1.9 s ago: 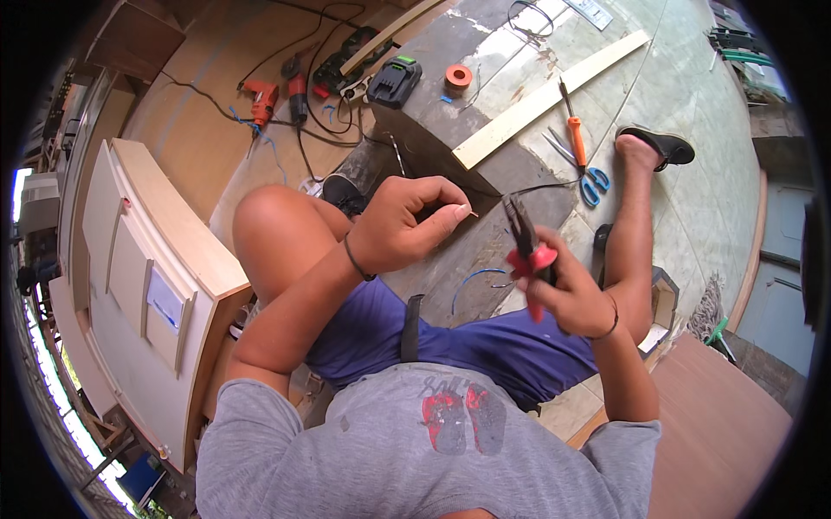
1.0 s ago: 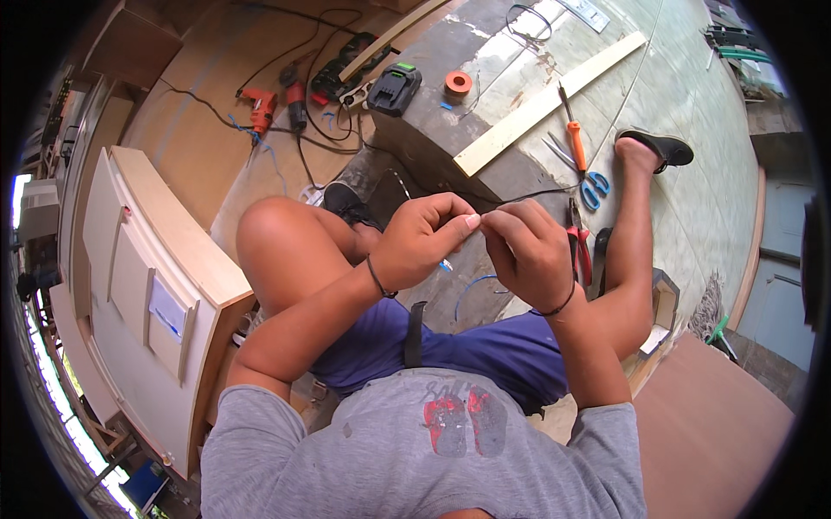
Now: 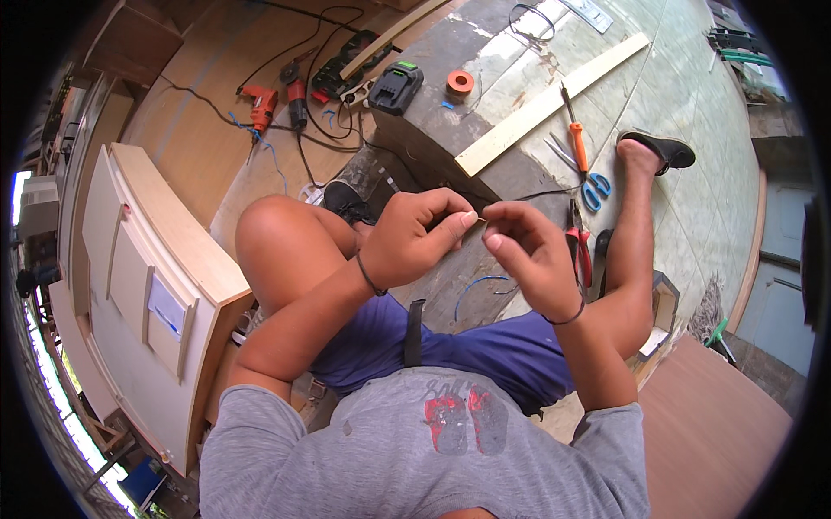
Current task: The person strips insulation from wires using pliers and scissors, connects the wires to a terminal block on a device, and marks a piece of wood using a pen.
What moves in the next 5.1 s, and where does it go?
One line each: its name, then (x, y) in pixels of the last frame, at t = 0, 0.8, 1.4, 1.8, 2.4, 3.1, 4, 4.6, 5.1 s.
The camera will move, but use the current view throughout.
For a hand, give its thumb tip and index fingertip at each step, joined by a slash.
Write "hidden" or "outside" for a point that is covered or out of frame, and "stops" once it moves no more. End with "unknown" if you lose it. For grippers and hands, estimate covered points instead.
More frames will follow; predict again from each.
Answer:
red-handled pliers: (579, 241) (579, 241) (579, 241) (573, 234) (577, 231) (492, 242) (489, 239) stops
LED strip with blue wires: (475, 221) (476, 223) (484, 224) (465, 195) (430, 265) (468, 211) stops
left hand: (470, 221)/(470, 222) (469, 222)/(472, 226) (475, 227)/(477, 230) (452, 198)/(461, 205) (434, 193)/(445, 197) (457, 218)/(461, 214) stops
right hand: (491, 237)/(488, 214) (489, 238)/(487, 220) (494, 224)/(488, 227) (561, 232)/(575, 223) (569, 244)/(567, 233) (495, 285)/(488, 216) (484, 273)/(490, 214) (471, 279)/(476, 224) (469, 278)/(474, 227)

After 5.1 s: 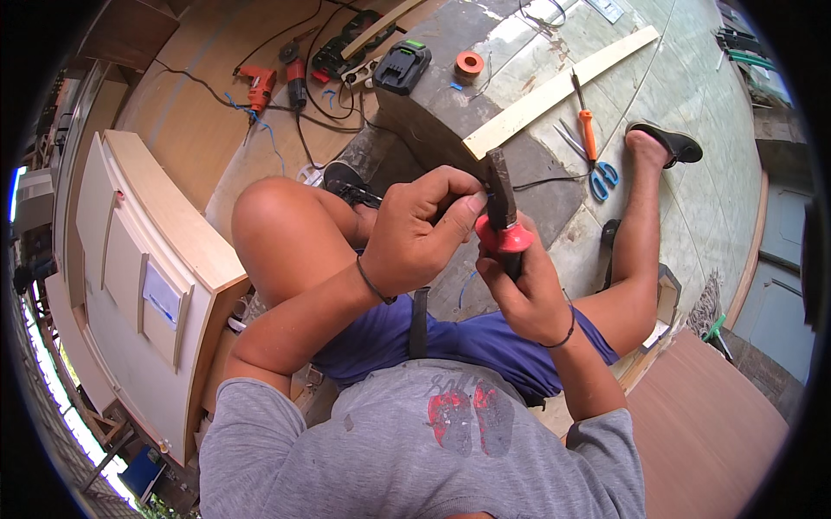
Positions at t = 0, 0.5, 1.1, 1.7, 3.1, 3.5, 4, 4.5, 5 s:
red-handled pliers: (504, 228) (507, 228) (567, 222) (573, 228) stops
blue-handled scissors: (592, 169) (592, 169) (592, 169) (594, 162) (483, 236) (474, 231) (493, 228) (595, 190) (599, 177)
LED strip with blue wires: (486, 197) (484, 210) (467, 235) (480, 220) (453, 230) (454, 230) (458, 228) (462, 220) (455, 209)
left hand: (475, 204)/(479, 200) (477, 210)/(482, 207) (472, 185)/(477, 191) (463, 170)/(470, 173) (482, 183)/(486, 178) (478, 188)/(482, 183) (476, 189)/(482, 189) (467, 176)/(480, 178) (466, 163)/(475, 162)
right hand: (483, 267)/(490, 213) (483, 243)/(496, 205) (562, 238)/(562, 217) (593, 187)/(596, 168) (498, 293)/(494, 235) (493, 294)/(488, 238) (488, 297)/(487, 246) (576, 182)/(581, 187) (593, 191)/(603, 190)

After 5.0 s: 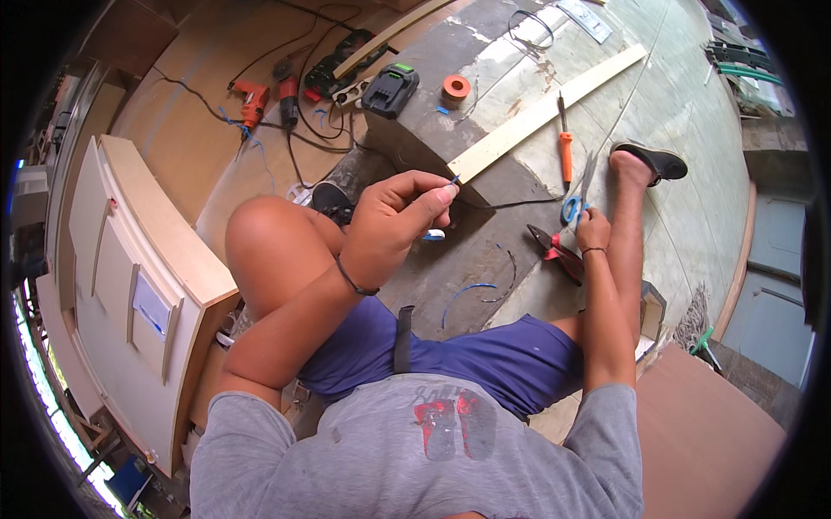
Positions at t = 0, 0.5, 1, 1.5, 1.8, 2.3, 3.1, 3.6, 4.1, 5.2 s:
red-handled pliers: (554, 249) (551, 236) (472, 258) (484, 256) (488, 257) (493, 249) (471, 242) (476, 238) (477, 251) (487, 250)
LED strip with blue wires: (434, 235) (431, 241) (418, 241) (428, 245) (426, 239) (420, 249) (451, 199) (457, 211) (364, 191) (375, 182)
left hand: (444, 191)/(454, 189) (435, 190)/(448, 187) (438, 186)/(447, 187) (443, 202)/(450, 203) (440, 197)/(446, 203) (437, 194)/(443, 199) (448, 204)/(455, 208) (453, 217)/(456, 217) (462, 243)/(453, 231) (462, 241)/(465, 235)
right hand: (575, 210)/(585, 209) (549, 249)/(556, 228) (516, 257)/(459, 213) (486, 278)/(468, 232) (492, 255)/(480, 236) (485, 263)/(473, 234) (476, 278)/(467, 219) (475, 260)/(478, 213) (476, 269)/(477, 233) (482, 278)/(475, 229)

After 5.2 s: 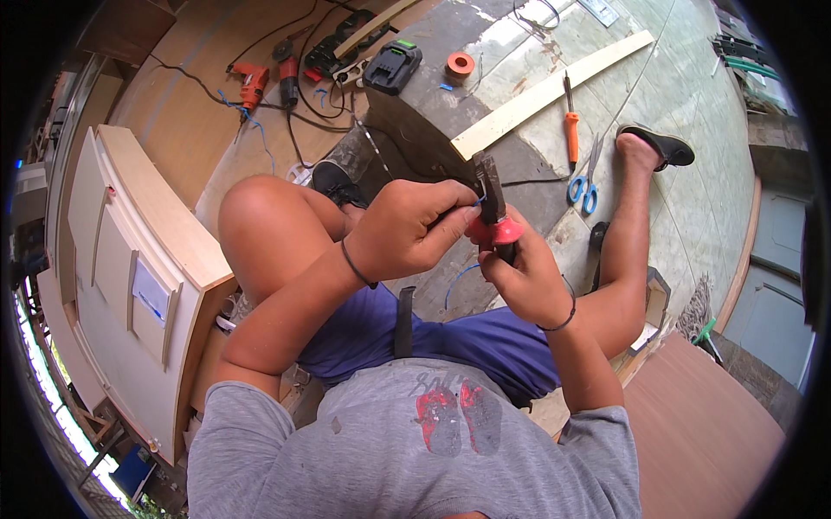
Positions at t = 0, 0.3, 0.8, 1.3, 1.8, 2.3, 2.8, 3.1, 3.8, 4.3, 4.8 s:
red-handled pliers: (495, 226) (490, 225) (491, 224) (486, 245) (492, 256) (498, 257) (519, 248) (525, 239) (584, 221) stops
LED strip with blue wires: (378, 153) (474, 203) (358, 174) (379, 151) (389, 155) (401, 162) (386, 152) (381, 161) (376, 184) (418, 186) (375, 193)
left hand: (468, 216)/(471, 210) (465, 215)/(469, 210) (467, 213)/(469, 207) (461, 239)/(461, 232) (460, 248)/(463, 244) (459, 256)/(454, 253) (468, 240)/(461, 240) (469, 234)/(458, 235) (466, 211)/(468, 217) (483, 227)/(483, 249) (472, 235)/(470, 229)
right hand: (488, 256)/(481, 205) (483, 253)/(481, 201) (485, 246)/(485, 196) (467, 265)/(472, 227) (477, 285)/(463, 236) (489, 292)/(466, 247) (499, 282)/(479, 233) (501, 272)/(489, 222) (528, 214)/(538, 180) (493, 236)/(496, 221) (492, 232)/(485, 237)

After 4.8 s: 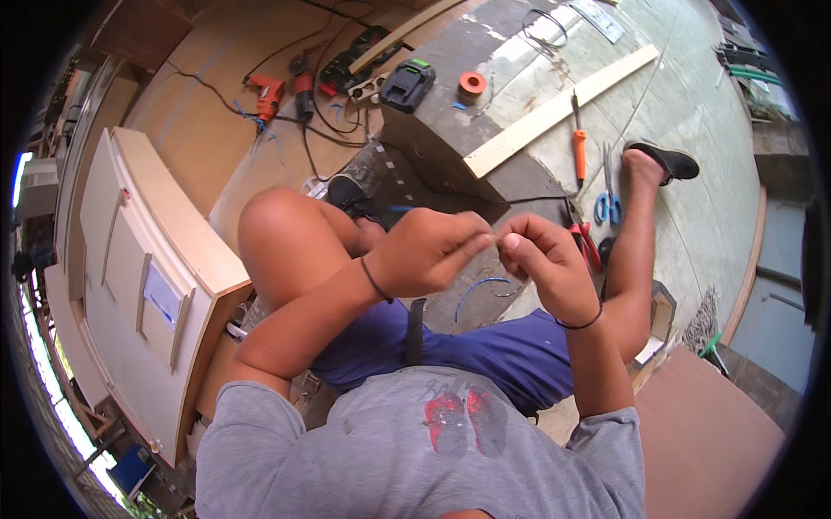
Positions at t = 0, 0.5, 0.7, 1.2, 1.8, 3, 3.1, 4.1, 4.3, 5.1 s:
LED strip with blue wires: (396, 208) (427, 164) (402, 183) (441, 169) (447, 172) (439, 171) (442, 172) (440, 240) (413, 216) (389, 184)
left hand: (486, 249)/(484, 244) (485, 238)/(485, 236) (480, 239)/(481, 235) (484, 235)/(481, 232) (479, 228)/(477, 225) (480, 224)/(479, 226) (481, 226)/(478, 225) (440, 165)/(450, 161) (388, 142)/(400, 136) (371, 117)/(378, 126)
right hand: (505, 247)/(498, 251) (498, 244)/(506, 243) (504, 244)/(497, 249) (493, 242)/(494, 243) (493, 232)/(498, 241) (494, 230)/(502, 229) (495, 225)/(497, 237) (450, 153)/(428, 172) (409, 147)/(389, 152) (390, 121)/(377, 124)

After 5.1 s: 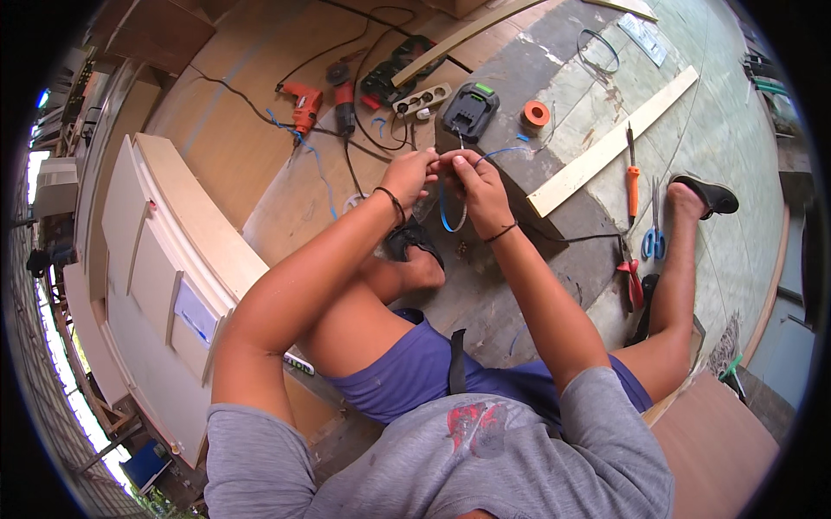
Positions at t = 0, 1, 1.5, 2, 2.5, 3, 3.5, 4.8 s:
LED strip with blue wires: (453, 223) (427, 188) (439, 218) (455, 208) (461, 209) (461, 208) (464, 205) (468, 202)
left hand: (432, 148)/(439, 157) (435, 123)/(434, 122) (440, 139)/(441, 136) (438, 141)/(433, 139) (447, 147)/(439, 138) (449, 147)/(444, 134) stops
right hand: (457, 158)/(443, 159) (437, 177)/(441, 151) (467, 150)/(457, 157) (455, 146)/(446, 160) (455, 145)/(451, 159) (456, 147)/(458, 161) (461, 145)/(463, 160) (459, 142)/(462, 156)

